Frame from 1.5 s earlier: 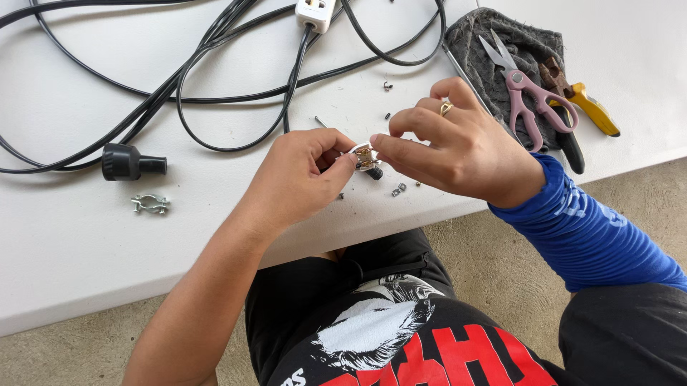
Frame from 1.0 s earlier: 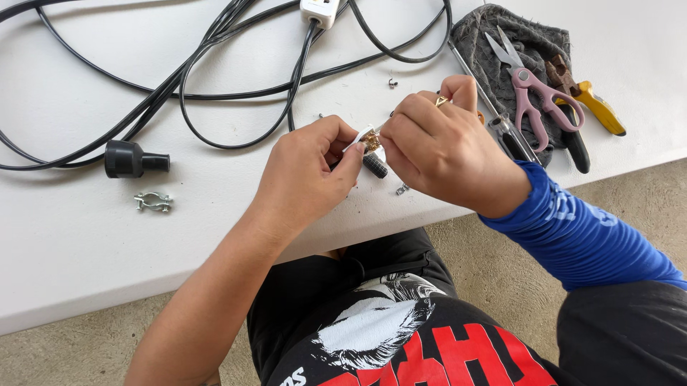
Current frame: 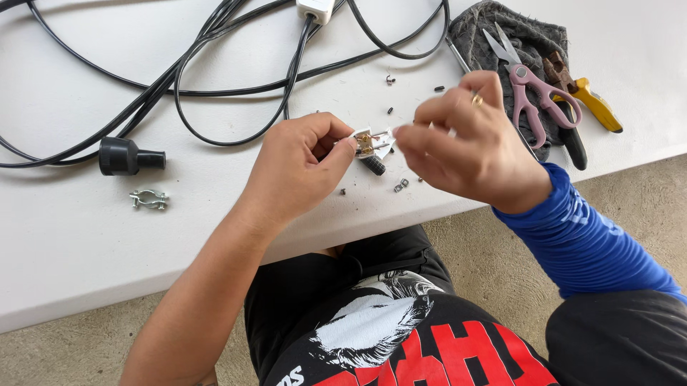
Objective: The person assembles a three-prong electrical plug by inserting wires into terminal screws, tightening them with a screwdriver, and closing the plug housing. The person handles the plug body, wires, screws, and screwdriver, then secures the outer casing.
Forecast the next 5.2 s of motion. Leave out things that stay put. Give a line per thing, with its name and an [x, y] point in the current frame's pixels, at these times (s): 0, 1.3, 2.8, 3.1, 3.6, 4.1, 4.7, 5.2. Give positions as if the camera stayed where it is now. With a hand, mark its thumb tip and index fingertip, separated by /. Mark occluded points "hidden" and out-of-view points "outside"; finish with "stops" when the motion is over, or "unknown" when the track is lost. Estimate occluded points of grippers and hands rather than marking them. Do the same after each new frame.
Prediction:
white plug body with metal prongs: [364, 143] [364, 142] [361, 141] [364, 145] [366, 126] [356, 101] [331, 104] [271, 108]
left hand: [353, 145]/[356, 147] [350, 144]/[352, 147] [352, 141]/[352, 144] [356, 146]/[352, 150] [357, 137]/[347, 152] [344, 112]/[347, 106] [331, 127]/[324, 112] [288, 124]/[276, 117]
right hand: [404, 143]/[403, 138] [396, 140]/[392, 128] [395, 144]/[377, 135] [385, 143]/[377, 133] [379, 129]/[382, 127] [369, 116]/[362, 85] [341, 105]/[324, 83] [304, 139]/[293, 117]

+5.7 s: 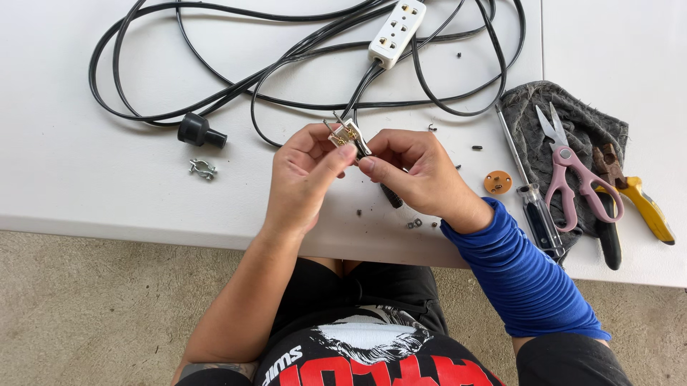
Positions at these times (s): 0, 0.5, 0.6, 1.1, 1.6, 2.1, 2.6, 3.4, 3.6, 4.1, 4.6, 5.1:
white plug body with metal prongs: [347, 136] [345, 136] [345, 140] [357, 147] [367, 147] [367, 147] [371, 150] [368, 151] [370, 151] [357, 143] [369, 150] [380, 157]
large clear-handled screwdriver: [528, 189] [528, 189] [528, 189] [528, 189] [532, 189] [448, 237] [454, 237] [460, 237] [463, 237] [491, 233] [533, 172] [529, 162]
left hand: [345, 150]/[346, 136] [355, 159]/[357, 147] [357, 159]/[361, 148] [366, 166]/[371, 158] [366, 161]/[359, 159] [367, 160]/[359, 162] [369, 163]/[362, 160] [367, 164]/[360, 169] [369, 166]/[361, 169] [362, 159]/[363, 161] [369, 168]/[369, 175] [382, 174]/[381, 180]
right hand: [364, 166]/[363, 169] [365, 167]/[361, 168] [360, 167]/[356, 168] [532, 181]/[537, 163] [528, 218]/[539, 203] [461, 265]/[470, 238] [466, 268]/[477, 242] [478, 284]/[531, 254] [495, 264]/[529, 241] [516, 265]/[536, 237] [533, 199]/[554, 186] [407, 170]/[393, 152]

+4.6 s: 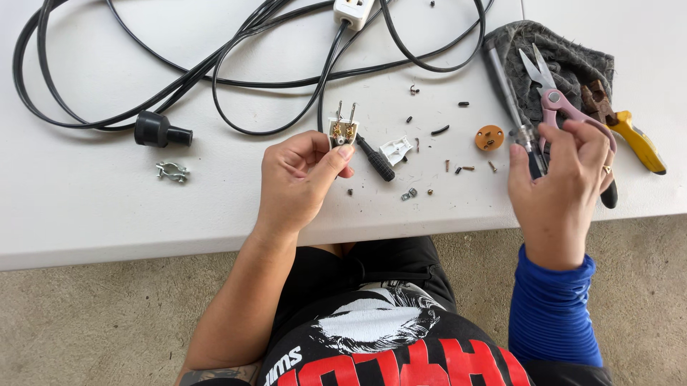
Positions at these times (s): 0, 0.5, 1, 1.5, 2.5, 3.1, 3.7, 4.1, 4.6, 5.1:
white plug body with metal prongs: [342, 131] [356, 136] [356, 137] [367, 135] [353, 125] [354, 126] [371, 137] stops
left hand: [346, 150]/[347, 158] [361, 155]/[360, 162] [361, 154]/[363, 156] [369, 149]/[360, 150] [364, 142]/[364, 143] [362, 141]/[363, 141] [376, 154]/[367, 162] [379, 159]/[370, 168] [377, 157]/[371, 164] [373, 156]/[369, 159]
right hand: [522, 159]/[543, 143] [387, 148]/[368, 132] [371, 141]/[376, 132] [383, 146]/[383, 135] [384, 153]/[375, 134] [392, 154]/[376, 133] [379, 143]/[386, 128] [388, 150]/[373, 141] [386, 144]/[386, 127] [372, 151]/[382, 140]

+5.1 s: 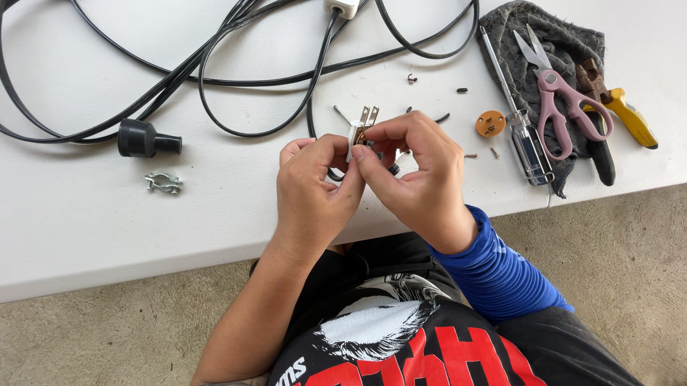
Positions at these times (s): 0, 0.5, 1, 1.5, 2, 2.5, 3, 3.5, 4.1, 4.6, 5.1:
white plug body with metal prongs: [360, 134] [361, 135] [360, 133] [362, 133] [362, 134] [356, 145] [359, 142] [356, 138] [339, 131] [382, 157] [390, 158]
left hand: [363, 153]/[358, 157] [367, 154]/[360, 158] [366, 155]/[360, 162] [367, 155]/[360, 160] [368, 156]/[359, 164] [369, 160]/[358, 168] [369, 157]/[358, 170] [359, 155]/[358, 155] [349, 150]/[350, 149] [381, 164]/[378, 160] [384, 161]/[386, 157]
right hand: [362, 149]/[372, 137] [372, 145]/[375, 134] [372, 147]/[371, 131] [375, 148]/[374, 134] [371, 155]/[372, 135] [376, 140]/[375, 132] [395, 147]/[373, 130] [449, 120]/[460, 81] [510, 164]/[536, 157] [416, 181]/[429, 175] [399, 161]/[418, 157]

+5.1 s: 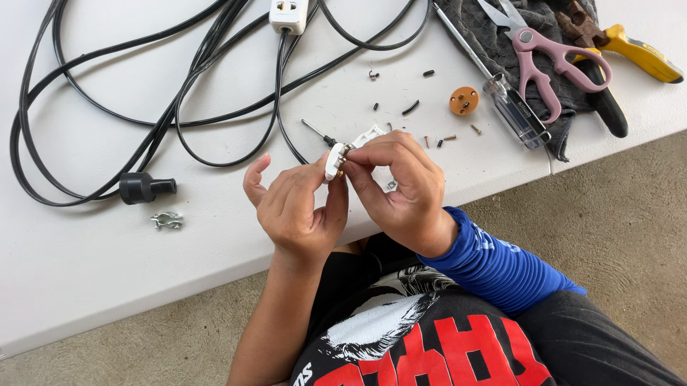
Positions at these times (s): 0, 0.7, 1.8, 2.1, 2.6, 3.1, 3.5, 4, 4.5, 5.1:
white plug body with metal prongs: [336, 161] [344, 155] [326, 144] [311, 142] [312, 148] [314, 152] [315, 150] [317, 151] [274, 141] [273, 155]
large clear-handled screwdriver: [494, 81] [494, 81] [494, 81] [494, 81] [494, 81] [494, 81] [494, 81] [494, 81] [491, 77] [422, 199]
left hand: [336, 164]/[333, 160] [335, 159]/[335, 157] [337, 159]/[328, 163] [320, 155]/[322, 163] [323, 159]/[325, 169] [325, 164]/[328, 176] [325, 161]/[325, 173] [327, 164]/[325, 169] [289, 157]/[294, 154] [288, 163]/[283, 170]
right hand: [347, 161]/[358, 154] [353, 157]/[358, 151] [363, 149]/[360, 149] [347, 161]/[320, 144] [352, 162]/[318, 145] [345, 159]/[318, 148] [339, 162]/[324, 148] [338, 172]/[330, 153] [497, 117]/[531, 102] [445, 222]/[466, 194]

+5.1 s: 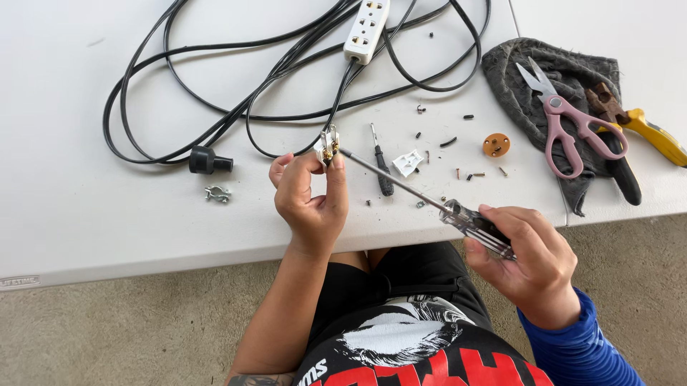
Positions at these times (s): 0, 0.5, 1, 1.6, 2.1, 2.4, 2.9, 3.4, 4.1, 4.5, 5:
large clear-handled screwdriver: [448, 210] [448, 210] [451, 211] [455, 214] [460, 207] [459, 200] [455, 197] [456, 200] [458, 201] [451, 210] [488, 194]
right hand: [466, 235]/[489, 210] [465, 233]/[490, 210] [468, 236]/[493, 211] [490, 244]/[524, 219] [514, 230]/[545, 198] [507, 224]/[533, 186] [497, 242]/[536, 186] [501, 225]/[520, 182] [490, 231]/[528, 195] [501, 228]/[494, 204] [525, 228]/[519, 204]

